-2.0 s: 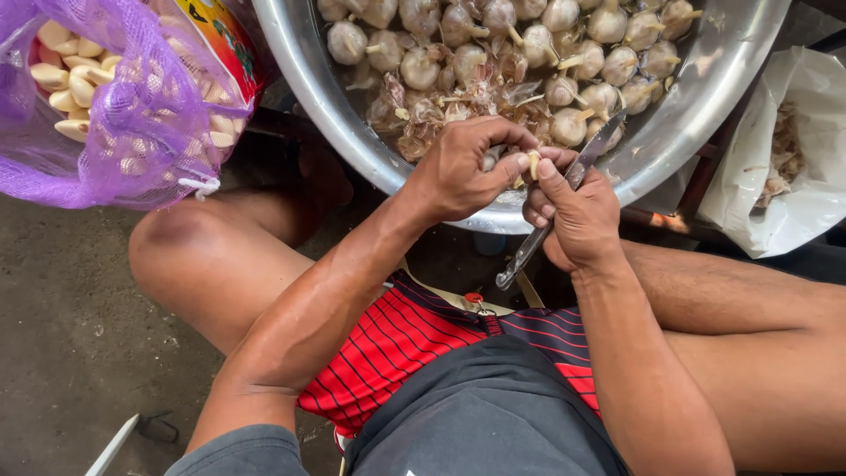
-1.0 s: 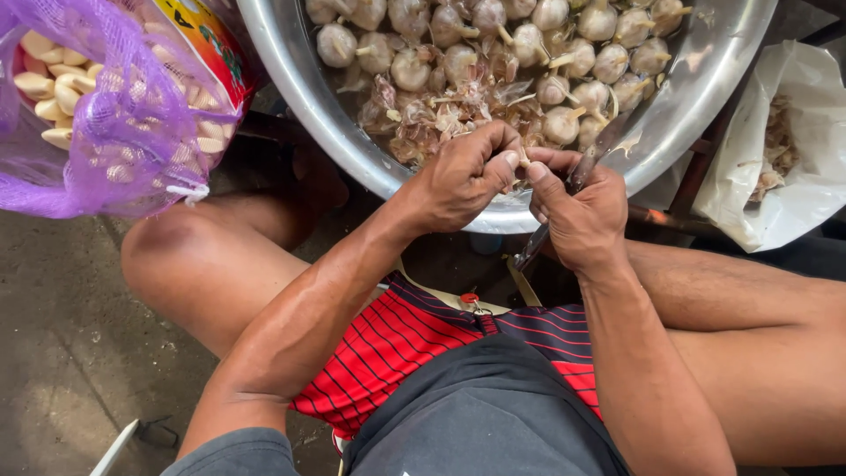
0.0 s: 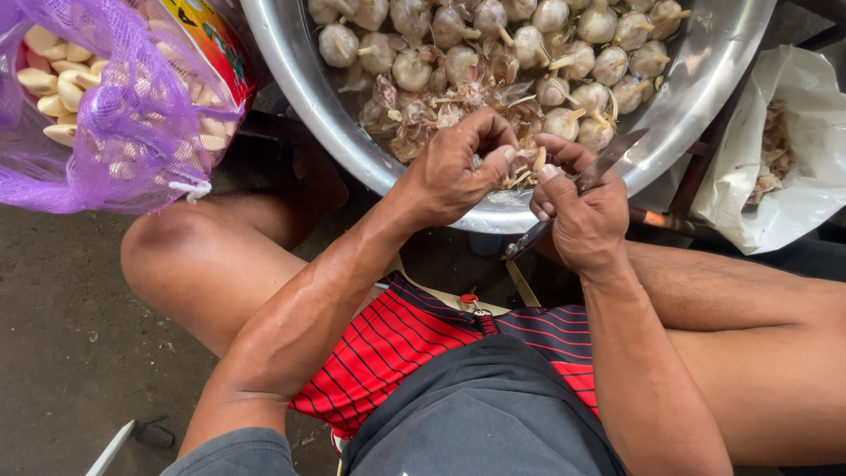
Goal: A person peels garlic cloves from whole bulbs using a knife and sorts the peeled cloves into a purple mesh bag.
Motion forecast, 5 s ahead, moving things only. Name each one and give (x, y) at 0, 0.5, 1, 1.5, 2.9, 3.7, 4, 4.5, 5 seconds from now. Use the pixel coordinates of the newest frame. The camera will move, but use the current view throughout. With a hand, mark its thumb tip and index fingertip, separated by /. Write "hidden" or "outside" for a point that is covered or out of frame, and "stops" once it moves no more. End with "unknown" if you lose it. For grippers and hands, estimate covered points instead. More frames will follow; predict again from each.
small kitchen knife: (575, 193) (561, 188) (556, 185) (569, 194) (564, 194) (545, 193) (558, 189) (564, 194) (575, 155)
small garlic clove: (539, 160) (522, 155) (519, 154) (535, 154) (531, 158) (513, 149) (531, 148) (533, 155) (527, 120)
left hand: (511, 148)/(514, 152) (511, 145)/(512, 152) (504, 135)/(514, 152) (519, 140)/(527, 150) (516, 154)/(514, 157) (508, 150)/(507, 164) (502, 138)/(501, 150) (524, 154)/(541, 135) (454, 159)/(462, 158)
right hand: (543, 169)/(540, 140) (528, 162)/(526, 141) (524, 154)/(527, 132) (541, 161)/(540, 138) (542, 167)/(531, 141) (513, 161)/(516, 137) (533, 162)/(537, 134) (540, 163)/(540, 137) (534, 130)/(537, 100)

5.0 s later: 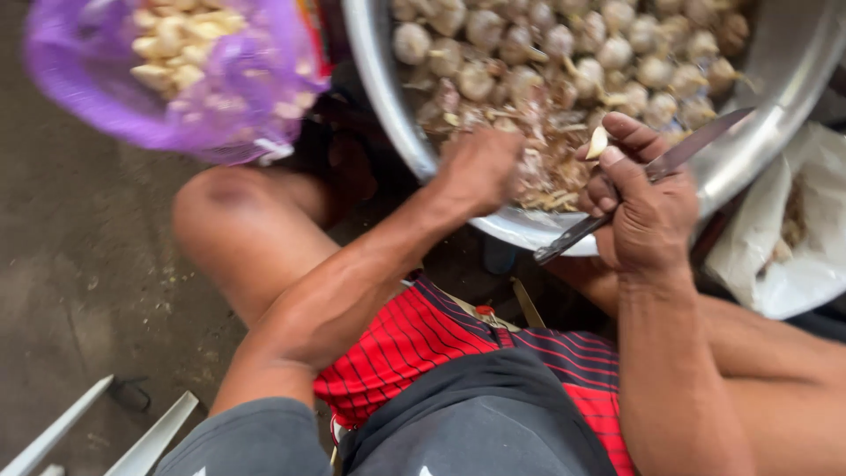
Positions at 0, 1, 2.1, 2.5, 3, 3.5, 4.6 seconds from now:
small kitchen knife: (638, 182) (599, 210) (603, 208) (606, 213) (605, 213) (597, 212) (601, 225)
plump garlic clove: hidden (580, 162) (571, 176) (572, 165) (589, 169) hidden (593, 165)
left hand: (506, 168)/(512, 169) (578, 169)/(583, 163) (563, 160)/(562, 169) (562, 148)/(558, 157) (571, 177)/(579, 184) (580, 167)/(582, 168) (599, 161)/(588, 160)
right hand: (603, 152)/(610, 124) (587, 167)/(585, 156) (579, 169)/(579, 167) (571, 179)/(589, 164) (590, 172)/(598, 143) (579, 182)/(630, 143) (598, 176)/(596, 168)

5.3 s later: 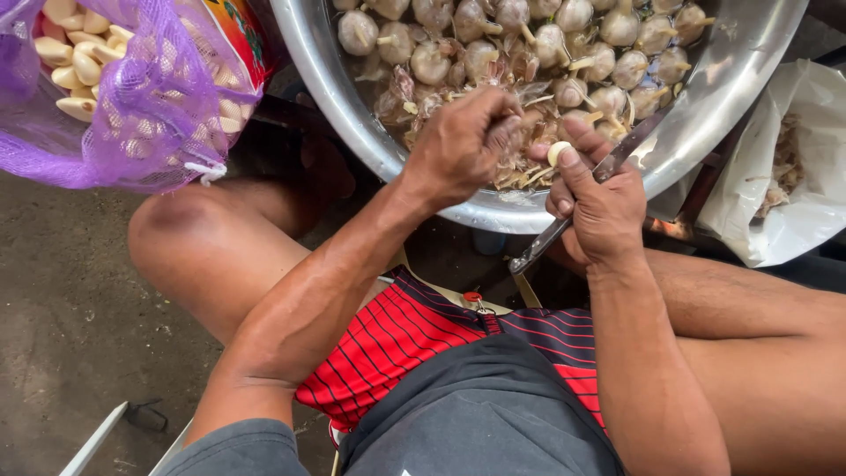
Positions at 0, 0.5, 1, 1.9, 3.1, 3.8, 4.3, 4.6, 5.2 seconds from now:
small kitchen knife: (586, 190) (549, 45) (473, 98) (545, 163) (547, 194) (567, 172) (579, 176) stops
plump garlic clove: (559, 153) (422, 80) hidden hidden hidden hidden hidden hidden hidden
partial garlic bulb: hidden hidden (477, 106) (525, 114) (531, 129) (524, 159) (515, 153) (524, 140) (530, 136)
left hand: (513, 121)/(514, 117) (458, 132)/(472, 114) (487, 127)/(489, 92) (523, 118)/(532, 105) (534, 139)/(547, 113) (533, 173)/(532, 136) (510, 158)/(519, 132) (526, 145)/(531, 125) (533, 134)/(539, 132)
right hand: (561, 149)/(561, 132) (417, 82)/(438, 63) outside (535, 150)/(539, 106) (565, 132)/(554, 142) (574, 125)/(567, 140) (532, 153)/(538, 150) (544, 143)/(542, 138) (540, 151)/(548, 151)

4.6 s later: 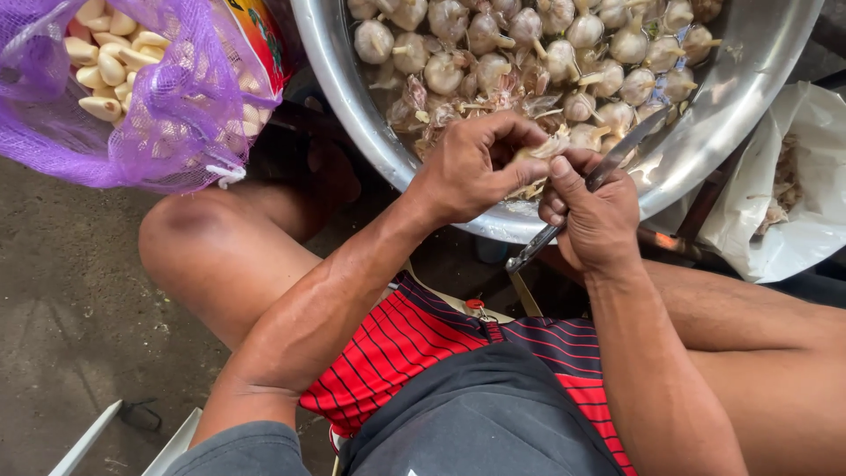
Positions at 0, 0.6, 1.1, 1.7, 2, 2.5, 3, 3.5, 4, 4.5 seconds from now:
small kitchen knife: (587, 188) (592, 188) (589, 187) (589, 196) (599, 164) (584, 179) (574, 190) (586, 188) (587, 188) (580, 190)
partial garlic bulb: (535, 156) (540, 151) (534, 146) (531, 131) hidden hidden hidden hidden hidden hidden
curved garlic clove: (542, 171) (547, 168) (550, 165) (551, 161) (529, 143) hidden hidden hidden hidden hidden
pale garlic clove: hidden hidden hidden hidden hidden hidden (531, 160) (543, 162) (547, 152) (543, 150)
left hand: (538, 161)/(544, 142) (545, 151)/(550, 148) (550, 137)/(555, 137) (534, 128)/(539, 121) (493, 156)/(496, 139) (466, 139)/(486, 121) (535, 167)/(534, 156) (541, 150)/(539, 155) (539, 154)/(543, 153) (529, 142)/(528, 145)
right hand: (555, 159)/(553, 153) (550, 166)/(558, 167) (539, 171)/(550, 159) (551, 165)/(556, 148) (532, 146)/(535, 118) (329, 51)/(331, 22) (536, 157)/(537, 148) (541, 169)/(549, 155) (548, 163)/(552, 144) (541, 166)/(552, 147)

